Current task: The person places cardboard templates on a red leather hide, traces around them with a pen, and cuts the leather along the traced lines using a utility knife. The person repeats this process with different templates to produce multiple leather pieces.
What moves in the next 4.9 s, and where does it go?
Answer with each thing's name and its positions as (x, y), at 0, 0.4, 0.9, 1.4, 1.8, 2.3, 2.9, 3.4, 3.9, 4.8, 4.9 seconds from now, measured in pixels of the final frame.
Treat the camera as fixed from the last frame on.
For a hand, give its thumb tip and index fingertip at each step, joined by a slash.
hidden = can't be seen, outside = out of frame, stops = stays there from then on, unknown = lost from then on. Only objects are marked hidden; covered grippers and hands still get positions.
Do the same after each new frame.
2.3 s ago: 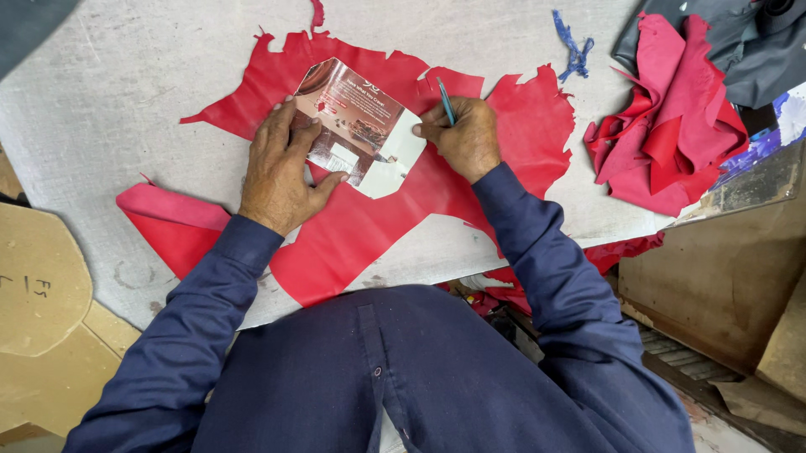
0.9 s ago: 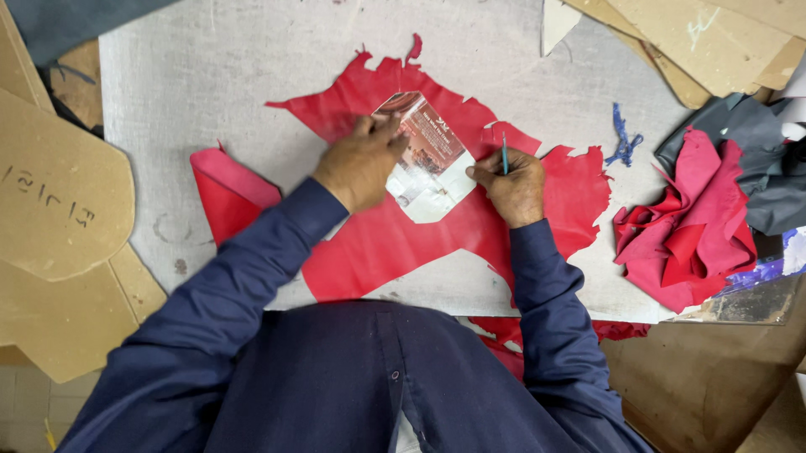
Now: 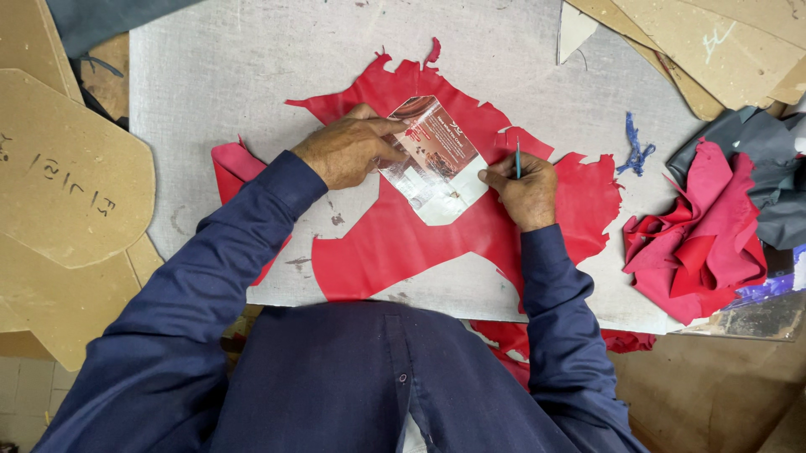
teal utility knife: (518, 165) (517, 163) (456, 73) (441, 58) (482, 173) (479, 208) (479, 209) (478, 213) (476, 211) hidden hidden
left hand: (377, 171)/(405, 162) (388, 177)/(417, 154) (415, 165)/(420, 164) (414, 164)/(414, 164) (406, 164)/(429, 159) (386, 162)/(422, 156) (378, 160)/(419, 153) (375, 153)/(415, 149) (403, 185)/(410, 154) (444, 197)/(426, 130) (445, 196)/(427, 131)
right hand: (483, 173)/(495, 176) (482, 172)/(493, 175) (430, 98)/(445, 58) (422, 75)/(430, 62) (467, 162)/(474, 151) (482, 201)/(478, 185) (483, 201)/(477, 185) (472, 204)/(477, 187) (472, 204)/(477, 187) (417, 116)/(391, 111) (412, 117)/(388, 114)

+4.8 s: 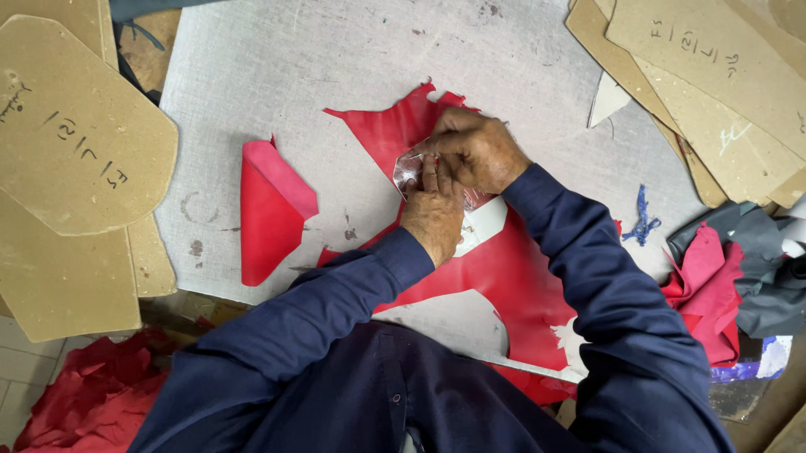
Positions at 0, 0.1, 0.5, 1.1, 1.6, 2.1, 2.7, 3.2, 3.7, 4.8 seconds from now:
printed octagonal cardboard template: (453, 201) (453, 200) (453, 199) (450, 188) (450, 189) (450, 192) (440, 191) (445, 194) (443, 194) (431, 192)
teal utility knife: hidden hidden hidden (471, 117) (479, 137) (511, 144) (473, 160) (509, 225) (503, 242) (465, 255)
left hand: (453, 236)/(450, 167) (455, 234)/(449, 169) (459, 233)/(450, 169) (456, 227)/(450, 164) (460, 232)/(454, 163) (456, 238)/(455, 162) (453, 240)/(456, 162) (451, 246)/(452, 165) (451, 247)/(484, 186) (437, 244)/(478, 212)
right hand: (446, 155)/(423, 147) (441, 154)/(418, 148) (432, 154)/(416, 148) (482, 124)/(468, 119) (476, 137)/(473, 132) (514, 142)/(503, 135) (483, 162)/(479, 150) (515, 232)/(512, 225) (500, 248)/(511, 233) (463, 251)/(483, 244)

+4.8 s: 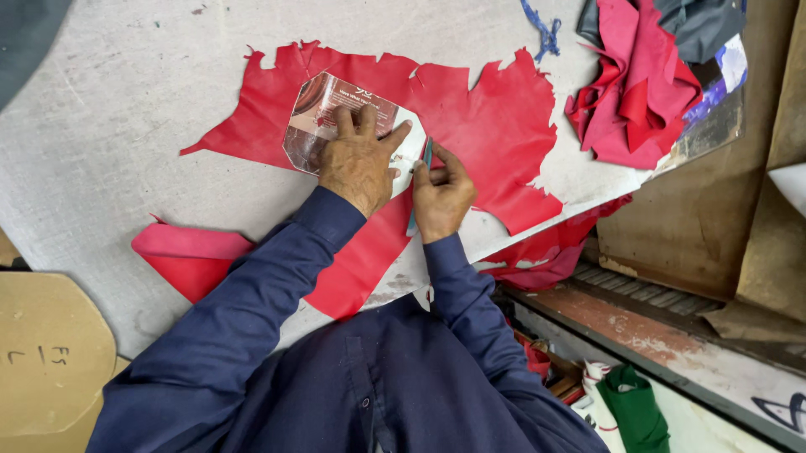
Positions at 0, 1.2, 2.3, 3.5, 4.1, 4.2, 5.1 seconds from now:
teal utility knife: (424, 166) (418, 203) (450, 177) (295, 167) (302, 185) (313, 199) (363, 187)
left hand: (394, 175)/(406, 120) (377, 189)/(399, 127) (366, 174)/(399, 126) (305, 141)/(378, 128) stops
right hand: (419, 165)/(432, 145) (430, 212)/(411, 199) (457, 187)/(431, 177) (295, 179)/(294, 153) (302, 192)/(294, 166) (315, 203)/(301, 176) (373, 202)/(351, 182)

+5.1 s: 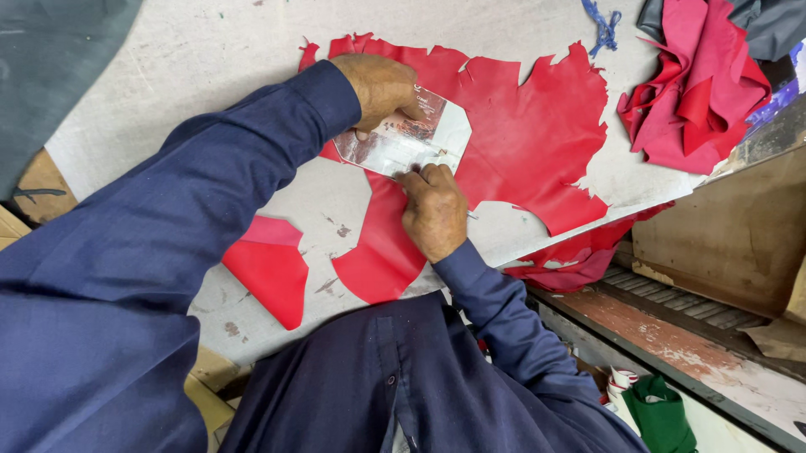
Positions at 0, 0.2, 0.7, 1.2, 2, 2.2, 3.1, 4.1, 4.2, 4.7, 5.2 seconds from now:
printed octagonal cardboard template: (403, 130) (402, 132) (408, 145) (388, 220) (399, 205) stops
teal utility knife: (409, 180) (439, 198) (477, 210) (510, 123) (596, 27) (574, 44) outside (456, 102) (455, 104) (457, 106) (464, 108)
ragged red leather hide: (479, 180) (479, 180) (479, 180) (479, 180) (508, 151) (508, 150) (520, 145) (520, 159) stops
red leather piece with pink backing: (270, 266) (270, 266) (270, 266) (270, 266) (270, 266) (270, 266) (270, 266) (254, 309) (268, 303) (256, 295) (284, 277)
octagonal red leather piece: hidden hidden hidden (407, 130) (552, 17) (515, 3) outside (415, 143) stops
pointed red leather offcut: (312, 57) (312, 57) (312, 57) (312, 57) (315, 100) (317, 110) (321, 104) stops
left hand: (358, 132)/(421, 124) (359, 134)/(422, 124) (371, 162)/(427, 130) (382, 184)/(403, 148) (418, 148)/(370, 37) (445, 156)/(412, 54) (501, 132)/(506, 123) (247, 265)/(226, 261) (259, 259)/(217, 256) (241, 257)/(210, 250) (279, 238)/(258, 219)
right hand: (418, 195)/(398, 175) (450, 209)/(432, 191) (479, 212)/(465, 200) (487, 161)/(487, 124) (556, 10)/outside (533, 28)/(540, 2) outside (437, 119)/(436, 115) (437, 120)/(436, 115) (438, 123)/(435, 116) (439, 119)/(447, 104)

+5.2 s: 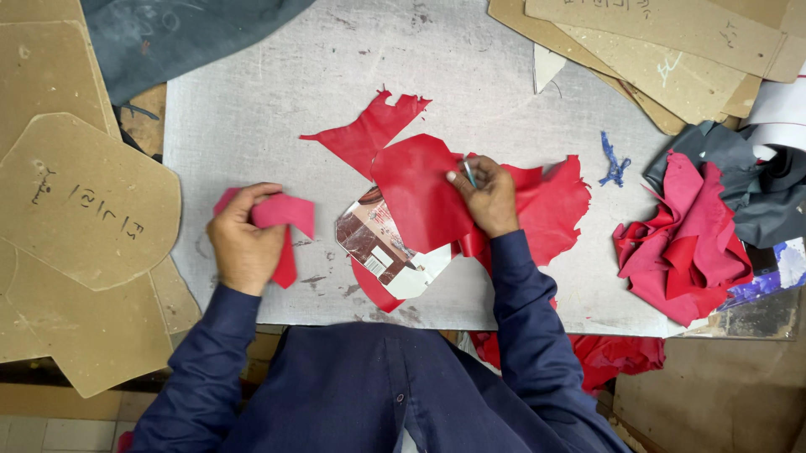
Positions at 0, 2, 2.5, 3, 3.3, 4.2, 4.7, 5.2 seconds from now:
printed octagonal cardboard template: (392, 244) (392, 244) (390, 239) (355, 256) (104, 174) hidden hidden hidden
teal utility knife: (470, 175) (499, 187) (425, 226) (388, 236) (388, 285) (557, 292) (541, 366) (516, 307)
ragged red leather hide: (504, 235) (504, 235) (504, 235) (504, 235) (490, 251) (470, 261) (446, 280) (459, 235)
red leather piece with pink backing: (271, 229) (383, 67) outside outside hidden hidden hidden hidden
octagonal red leather piece: (423, 191) (400, 61) outside hidden hidden hidden hidden hidden
left hand: (282, 211)/(274, 189) (370, 27)/(372, 18) outside (336, 236)/(337, 210) (120, 220)/(108, 208) (391, 260)/(384, 258) (312, 237)/(315, 227) (378, 175)/(369, 144)
right hand: (447, 175)/(458, 168) (459, 155)/(474, 145) (400, 242)/(424, 190) (387, 240)/(376, 215) (389, 282)/(369, 264) (536, 281)/(547, 277) (521, 367)/(534, 370) (508, 306)/(531, 271)

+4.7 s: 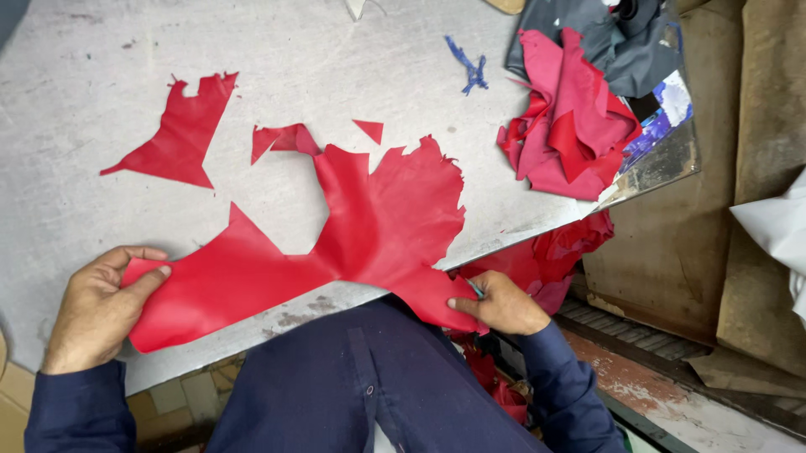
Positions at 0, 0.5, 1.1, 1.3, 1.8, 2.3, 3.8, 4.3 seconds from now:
teal utility knife: (477, 291) (421, 250) (405, 219) (416, 196) (474, 132) stops
ragged red leather hide: (346, 252) (326, 210) (362, 184) (394, 189) (293, 139) (323, 141) outside (600, 291)
pointed red leather offcut: (176, 138) (176, 138) (264, 122) (315, 159) hidden hidden hidden hidden
crumpled pink-red leather bundle: (569, 117) (569, 117) (569, 117) (569, 117) (572, 117) (576, 94) outside (556, 348)
left hand: (165, 273)/(165, 260) (183, 181)/(163, 150) (294, 178)/(286, 157) (375, 202)/(365, 178) (258, 183)/(249, 171) (293, 194)/(285, 170) (625, 316)/(647, 304) (569, 335)/(584, 337)
right hand: (448, 304)/(465, 299) (399, 257)/(404, 213) (400, 217)/(399, 201) (400, 203)/(405, 180) (511, 142)/(586, 84) (600, 125)/(624, 92) outside (594, 341)/(640, 317)

